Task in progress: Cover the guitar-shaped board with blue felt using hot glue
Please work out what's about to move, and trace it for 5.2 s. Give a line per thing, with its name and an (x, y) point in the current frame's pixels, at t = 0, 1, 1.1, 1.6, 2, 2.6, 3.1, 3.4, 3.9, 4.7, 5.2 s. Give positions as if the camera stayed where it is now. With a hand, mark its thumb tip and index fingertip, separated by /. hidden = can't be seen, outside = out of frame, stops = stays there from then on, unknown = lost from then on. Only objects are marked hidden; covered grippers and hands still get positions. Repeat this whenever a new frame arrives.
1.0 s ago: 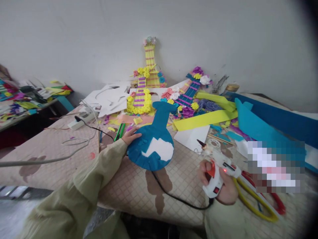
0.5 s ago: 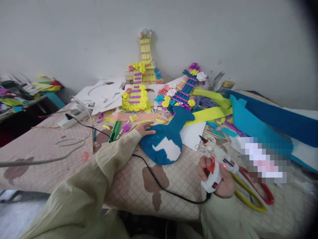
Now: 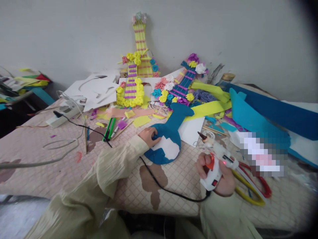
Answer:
white hot glue gun: (217, 157) (186, 132) (185, 136) (181, 139) (179, 138) (178, 138) (178, 138) (178, 138) (178, 138) (175, 140) (192, 135)
right hand: (219, 161)/(207, 164) (179, 134)/(181, 144) (178, 138)/(181, 148) (175, 142)/(179, 152) (173, 141)/(177, 151) (172, 141)/(177, 151) (172, 141)/(177, 151) (172, 141)/(177, 151) (172, 141)/(178, 151) (169, 144)/(178, 153) (184, 136)/(188, 149)

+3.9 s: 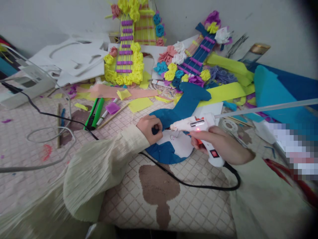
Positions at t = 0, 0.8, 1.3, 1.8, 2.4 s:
white hot glue gun: (199, 127) (195, 131) (231, 124) (269, 111) (296, 121)
thin wooden stick: (114, 117) (114, 117) (114, 117) (114, 117) (155, 118)
left hand: (159, 131)/(161, 132) (160, 131)/(161, 132) (160, 130)/(161, 132) (112, 118)/(111, 117) (138, 124)/(142, 123)
right hand: (190, 132)/(197, 147) (185, 136)/(199, 151) (215, 126)/(219, 145) (265, 106)/(257, 130) (301, 120)/(282, 148)

